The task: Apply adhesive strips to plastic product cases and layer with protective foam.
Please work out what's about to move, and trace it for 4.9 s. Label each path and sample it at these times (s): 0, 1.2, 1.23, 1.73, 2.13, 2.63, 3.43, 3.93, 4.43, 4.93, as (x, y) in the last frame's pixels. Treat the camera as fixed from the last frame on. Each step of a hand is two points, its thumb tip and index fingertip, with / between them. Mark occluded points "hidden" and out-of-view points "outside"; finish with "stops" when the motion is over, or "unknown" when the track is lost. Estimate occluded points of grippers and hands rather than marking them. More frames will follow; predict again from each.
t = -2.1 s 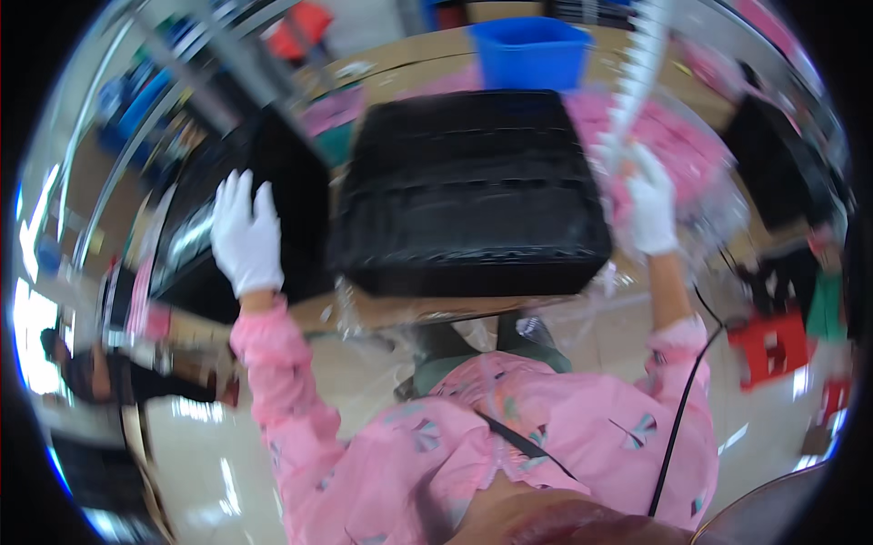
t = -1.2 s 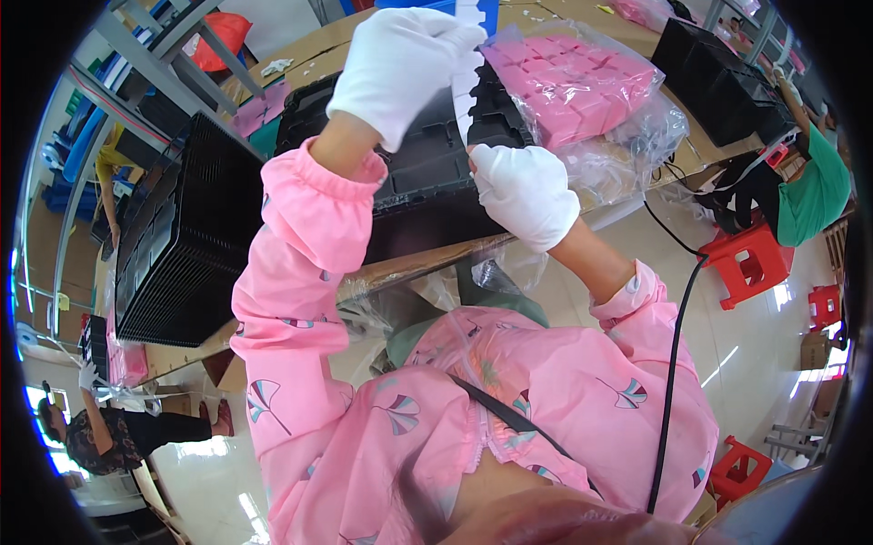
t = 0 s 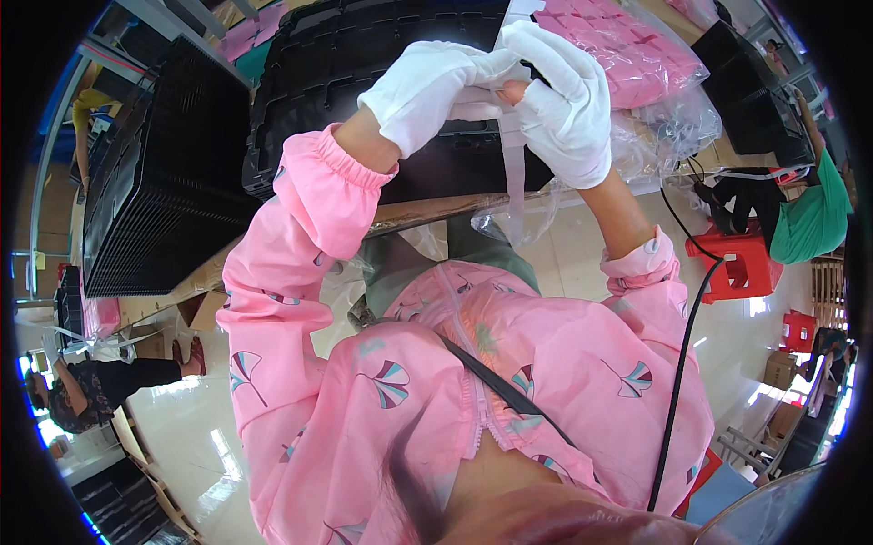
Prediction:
long white notched adhesive strip: (510, 95) (457, 96) (457, 96) (475, 75) (487, 72) (479, 75) (465, 42) (445, 11) (446, 5) (449, 5)
left hand: (507, 58)/(510, 73) (478, 40)/(478, 62) (478, 40)/(477, 63) (493, 45)/(496, 54) (505, 42)/(507, 52) (493, 40)/(495, 56) (469, 11)/(472, 26) (447, 10)/(455, 26) (440, 10)/(451, 28) (452, 12)/(457, 26)
right hand: (508, 92)/(503, 76) (537, 104)/(536, 106) (536, 104)/(534, 105) (508, 85)/(513, 56) (500, 86)/(496, 68) (495, 72)/(481, 52) (540, 1)/outside outside outside outside

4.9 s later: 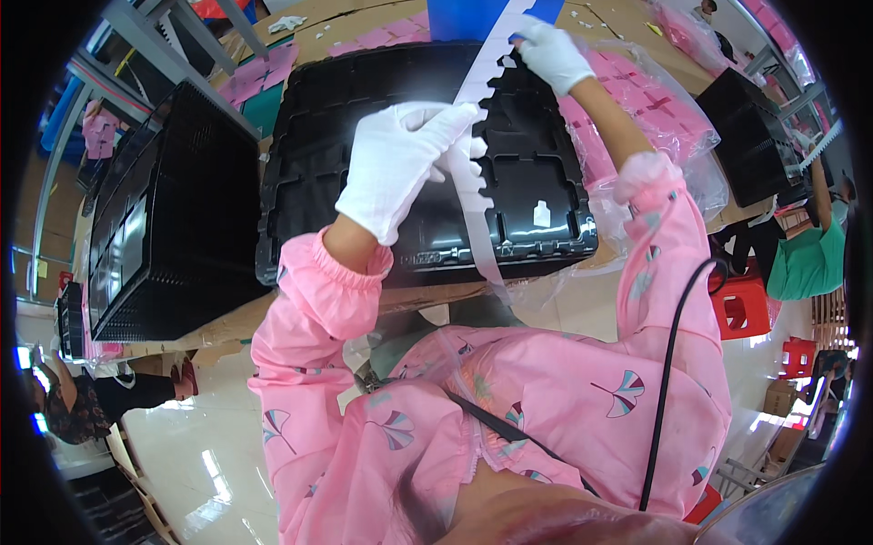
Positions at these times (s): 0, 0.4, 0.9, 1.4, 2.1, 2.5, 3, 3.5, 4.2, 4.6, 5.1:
long white notched adhesive strip: (471, 98) (480, 168) (486, 183) (598, 219) (565, 247) (528, 160) (512, 186) (506, 158) (608, 15) (628, 31) (693, 83)
small white adhesive tab: hidden hidden hidden (339, 214) (300, 242) stops
left hand: (474, 112)/(478, 121) (498, 112)/(495, 120) (490, 132)/(483, 141) (566, 256)/(578, 255) (532, 279)/(543, 274) (516, 202)/(521, 197) (522, 155)/(525, 150) (518, 141)/(517, 138) (370, 250)/(359, 228) (382, 261)/(370, 242) (381, 261)/(371, 243)
right hand: (522, 47)/(523, 34) (506, 183)/(513, 154) (494, 199)/(489, 204) (369, 177)/(355, 168) (309, 203)/(305, 196) (519, 106)/(513, 89) (519, 221)/(523, 216) (511, 218)/(493, 216) (342, 65)/(347, 63) (340, 65)/(340, 67) (334, 66)/(333, 61)

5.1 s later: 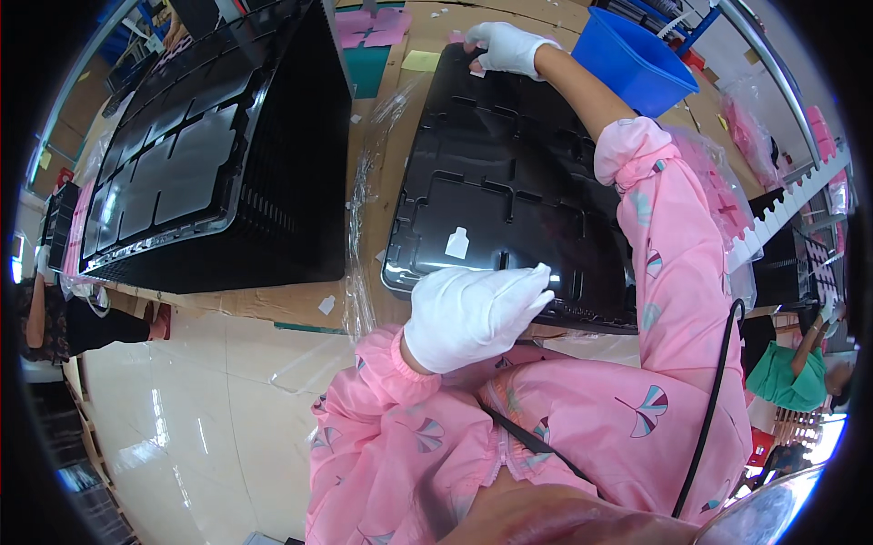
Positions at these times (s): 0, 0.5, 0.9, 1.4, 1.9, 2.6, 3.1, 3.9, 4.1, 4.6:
long white notched adhesive strip: (773, 218) (766, 286) (751, 255) (754, 263) (765, 267) (755, 287) (737, 250) (733, 257) (739, 261) (731, 254)
left hand: (531, 294)/(539, 276) (381, 252)/(372, 210) (366, 271)/(367, 225) (368, 279)/(376, 233) (368, 290)/(373, 241) (504, 248)/(511, 200) (606, 219)/(612, 186) (611, 217)/(610, 185) (610, 218)/(609, 184) (614, 223)/(616, 188)
right hand: (477, 57)/(474, 51) (467, 170)/(458, 162) (472, 207)/(466, 202) (469, 213)/(471, 208) (461, 219)/(470, 211) (560, 235)/(547, 220) (653, 262)/(651, 253) (658, 269)/(652, 266) stops

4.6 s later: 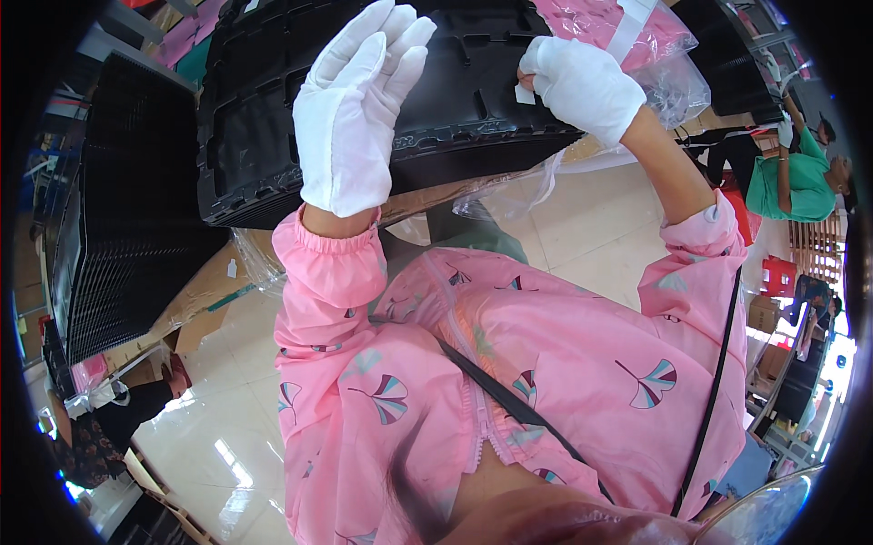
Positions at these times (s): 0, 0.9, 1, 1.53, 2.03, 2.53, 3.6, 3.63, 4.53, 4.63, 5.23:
long white notched adhesive strip: (630, 25) (638, 23) (641, 24) (644, 18) (648, 17) outside outside outside outside outside (711, 4)
small white adhesive tab: (525, 94) (524, 96) (524, 97) (523, 94) (522, 99) (446, 38) hidden hidden hidden hidden hidden
left hand: (372, 35)/(379, 6) (378, 35)/(386, 9) (379, 36)/(388, 10) (387, 38)/(394, 13) (388, 42)/(396, 15) (428, 16)/(449, 8) (405, 8)/(419, 10) (405, 8)/(419, 10) (397, 9)/(411, 14) outside/(401, 6) (274, 49)/(295, 39)
right hand: (539, 77)/(532, 76) (536, 93)/(539, 89) (540, 95)/(540, 93) (534, 87)/(533, 84) (544, 99)/(537, 95) (454, 24)/(449, 22) outside outside outside outside outside

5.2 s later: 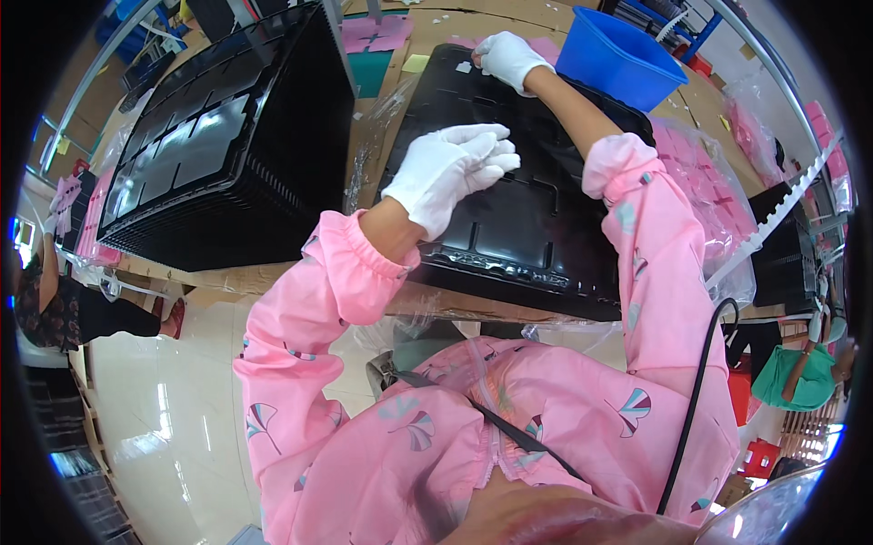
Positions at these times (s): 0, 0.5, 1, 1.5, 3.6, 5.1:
long white notched adhesive strip: (777, 215) (769, 209) (772, 214) (772, 212) (770, 221) (778, 186)
pink die-cut foam sheet: (703, 191) (703, 191) (703, 191) (703, 191) (685, 147) (643, 109)
left hand: (492, 136)/(500, 133) (508, 140)/(518, 140) (512, 142)/(521, 143) (498, 133)/(509, 130) (675, 81)/(650, 89) (549, 66)/(525, 64)
right hand: (477, 63)/(475, 61) (472, 61)/(474, 57) (466, 66)/(474, 66) (493, 68)/(489, 68) (731, 125)/(728, 127) (707, 108)/(698, 106)

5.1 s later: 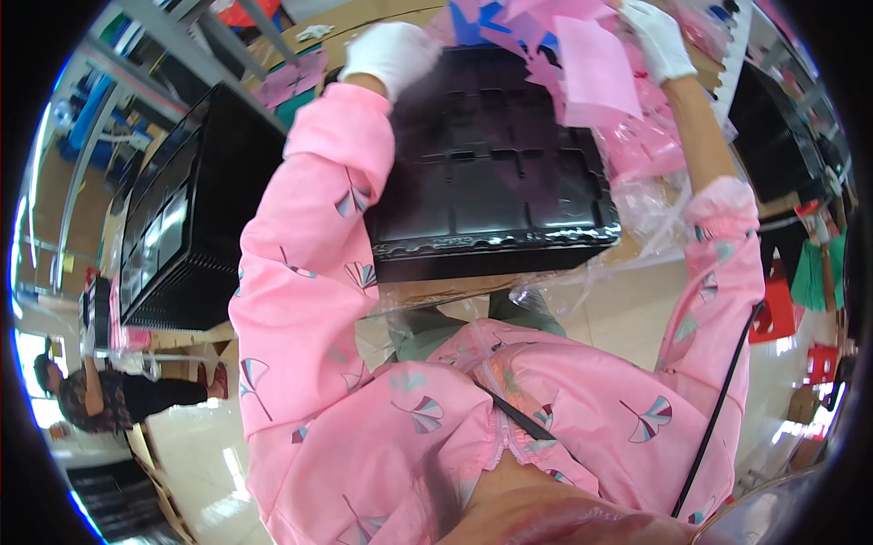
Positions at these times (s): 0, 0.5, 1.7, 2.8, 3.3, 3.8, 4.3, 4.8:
long white notched adhesive strip: (733, 61) (721, 56) (726, 94) (707, 69) (700, 89) (717, 100) (703, 93) (708, 69)
pink die-cut foam sheet: (546, 41) (479, 71) (436, 97) (438, 103) (453, 131) (451, 140) stops
left hand: (431, 44)/(413, 52) (387, 69)/(429, 94) (338, 132)/(329, 111) (335, 142)/(331, 117) (338, 178)/(331, 151) (332, 185)/(324, 158) (326, 175)/(316, 157) (339, 123)/(334, 98)
right hand: (618, 10)/(609, 13) (516, 19)/(513, 25) (563, 106)/(538, 83) (585, 125)/(567, 110) (604, 176)/(586, 162) (596, 182)/(584, 173) (601, 192)/(585, 170) (549, 84)/(547, 72)

